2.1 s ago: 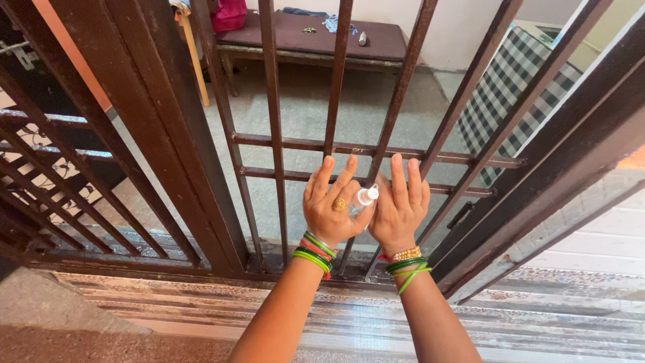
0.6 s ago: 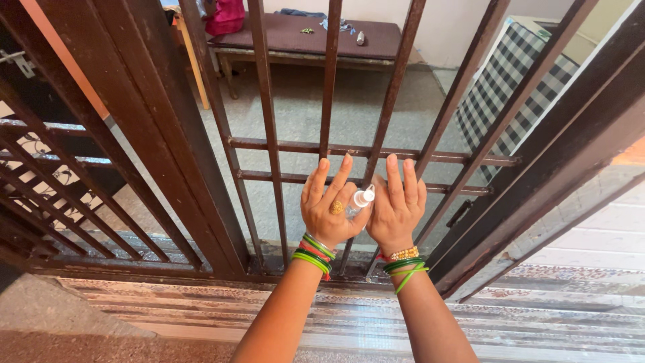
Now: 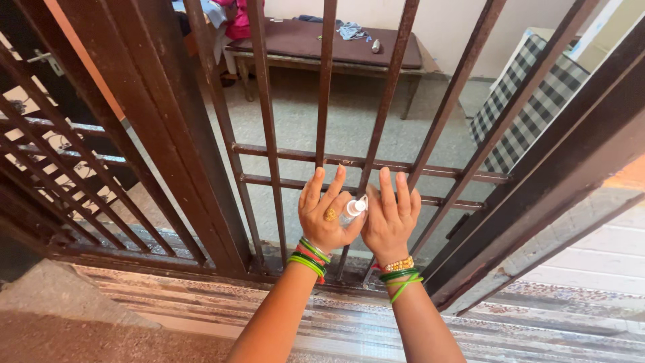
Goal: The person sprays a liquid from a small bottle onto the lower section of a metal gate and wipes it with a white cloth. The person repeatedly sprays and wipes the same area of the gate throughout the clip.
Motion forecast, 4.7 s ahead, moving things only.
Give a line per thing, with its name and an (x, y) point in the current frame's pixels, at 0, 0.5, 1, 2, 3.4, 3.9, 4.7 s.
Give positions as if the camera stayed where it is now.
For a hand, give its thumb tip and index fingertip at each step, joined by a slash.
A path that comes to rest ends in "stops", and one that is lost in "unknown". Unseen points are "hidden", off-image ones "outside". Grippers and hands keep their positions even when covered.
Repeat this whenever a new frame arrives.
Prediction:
white cloth: hidden (456, 193) (400, 234) (377, 249) (359, 282) (448, 214) (402, 271)
right hand: (367, 197)/(371, 183) (452, 200)/(444, 190) (388, 246)/(385, 234) (380, 265)/(370, 253) (361, 293)/(361, 289) (443, 223)/(452, 221) (401, 279)/(407, 278)

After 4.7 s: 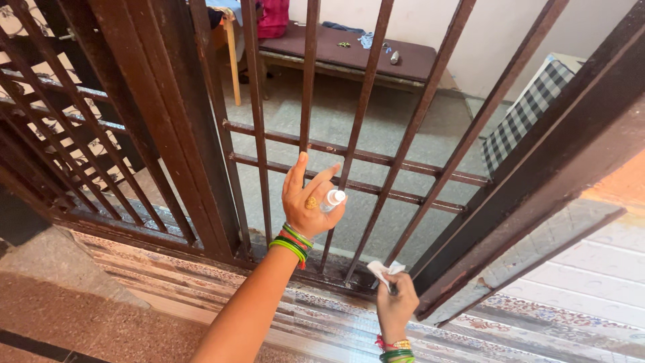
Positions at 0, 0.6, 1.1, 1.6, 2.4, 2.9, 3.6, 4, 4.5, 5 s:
white cloth: (385, 271) (376, 280) (408, 221) (388, 249) (437, 264) (439, 232) (396, 284) (387, 296) (380, 285) (382, 282)
right hand: (383, 278)/(389, 278) (385, 281)/(388, 274) (409, 226)/(425, 219) (388, 251)/(398, 257) (439, 270)/(443, 272) (439, 233)/(446, 248) (396, 285)/(404, 294) (385, 303)/(399, 292) (377, 303)/(387, 272) (382, 304)/(388, 271)

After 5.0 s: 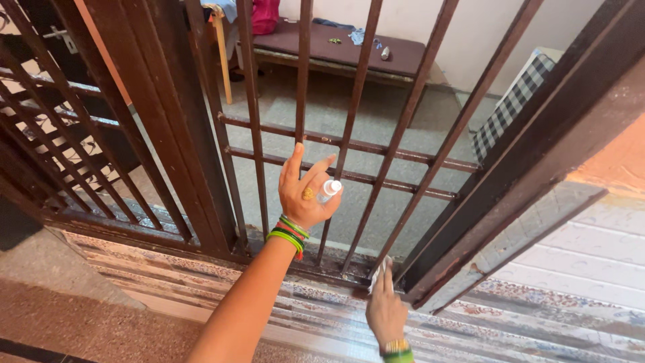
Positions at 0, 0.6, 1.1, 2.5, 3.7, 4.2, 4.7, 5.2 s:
small clear spray bottle: (328, 192) (328, 191) (326, 191) (329, 194) (245, 143) (249, 149) stops
white cloth: (379, 273) (377, 280) (378, 277) (361, 268) (353, 282) (332, 270) (332, 276) (336, 276)
left hand: (336, 183)/(326, 181) (335, 183)/(325, 180) (335, 182)/(323, 180) (336, 185)/(326, 180) (259, 147)/(246, 127) (261, 149)/(250, 138) stops
right hand: (379, 295)/(384, 263) (377, 315)/(380, 277) (377, 315)/(387, 277) (341, 304)/(352, 268) (349, 296)/(354, 272) (328, 281)/(335, 258) (328, 286)/(334, 272) (346, 278)/(347, 264)

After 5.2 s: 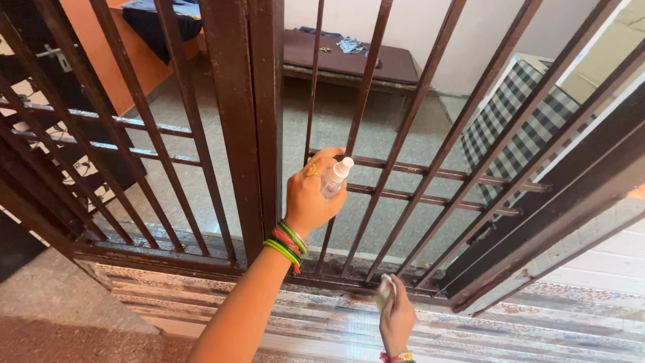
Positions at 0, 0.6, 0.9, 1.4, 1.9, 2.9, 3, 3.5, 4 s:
small clear spray bottle: (336, 177) (336, 178) (335, 178) (335, 178) (336, 179) (330, 174) (328, 171) (323, 166) (326, 171)
white cloth: (386, 289) (377, 280) (380, 278) (381, 284) (378, 275) (380, 283) (378, 281) (349, 278) (350, 276)
left hand: (344, 180)/(337, 169) (344, 180)/(337, 169) (344, 179)/(337, 168) (345, 178)/(338, 167) (347, 179)/(340, 167) (343, 176)/(336, 153) (342, 175)/(335, 150) (340, 171)/(326, 145) (341, 174)/(332, 150)
right hand: (397, 291)/(395, 277) (375, 302)/(377, 273) (380, 297)/(382, 269) (384, 297)/(379, 280) (371, 292)/(376, 271) (381, 300)/(376, 274) (382, 299)/(376, 271) (353, 298)/(349, 270) (353, 295)/(349, 268)

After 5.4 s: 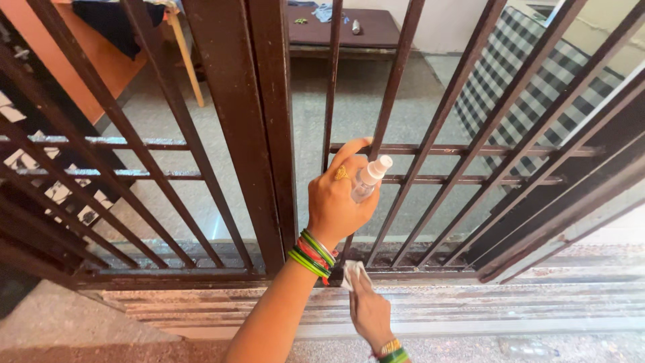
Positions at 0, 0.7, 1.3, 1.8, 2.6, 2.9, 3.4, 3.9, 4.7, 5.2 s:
small clear spray bottle: (369, 179) (377, 183) (371, 182) (367, 183) (353, 182) (353, 182) (353, 182) (350, 180) (349, 180) (344, 177)
white cloth: (354, 275) (342, 275) (336, 272) (351, 278) (344, 265) (370, 279) (374, 270) (376, 280) (399, 272) (409, 282)
left hand: (377, 180)/(365, 169) (376, 188)/(368, 171) (376, 185)/(367, 171) (375, 187)/(365, 174) (371, 181)/(359, 166) (371, 181)/(360, 165) (371, 180)/(359, 163) (370, 180)/(356, 164) (369, 178)/(354, 160) (364, 177)/(352, 148)
right hand: (351, 294)/(350, 269) (331, 290)/(327, 278) (331, 284)/(329, 270) (355, 300)/(350, 272) (350, 281)/(341, 261) (374, 302)/(370, 272) (384, 289)/(373, 261) (389, 297)/(375, 270) (408, 292)/(393, 264) (417, 301)/(407, 273)

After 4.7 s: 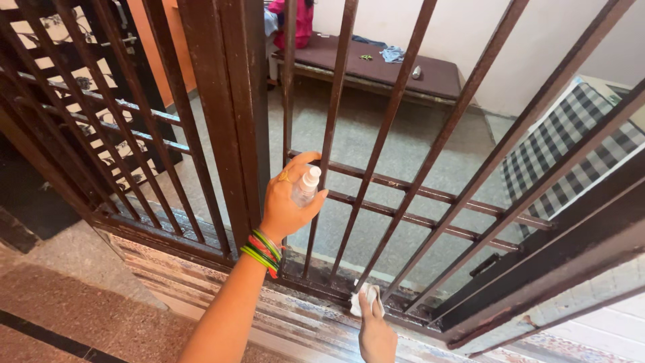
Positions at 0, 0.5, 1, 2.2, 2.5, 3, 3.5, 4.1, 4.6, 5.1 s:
small clear spray bottle: (306, 187) (303, 184) (294, 183) (292, 186) (291, 185) (288, 182) (287, 183) (290, 187) (288, 186) (300, 188)
white cloth: (367, 300) (374, 313) (384, 299) (411, 308) (415, 318) (420, 327) (501, 268) (449, 298) (476, 274) (435, 299)
left hand: (325, 190)/(314, 171) (322, 188)/(315, 161) (318, 187)/(308, 158) (318, 185)/(303, 174) (317, 186)/(304, 165) (315, 185)/(302, 163) (314, 185)/(301, 162) (316, 189)/(304, 168) (314, 189)/(304, 162) (321, 192)/(310, 163)
right hand: (369, 323)/(363, 291) (377, 336)/(373, 303) (381, 322)/(382, 295) (407, 327)/(407, 307) (411, 340)/(410, 310) (418, 340)/(419, 312) (479, 283)/(469, 282) (438, 305)/(454, 289) (467, 282)/(479, 264) (435, 307)/(443, 290)

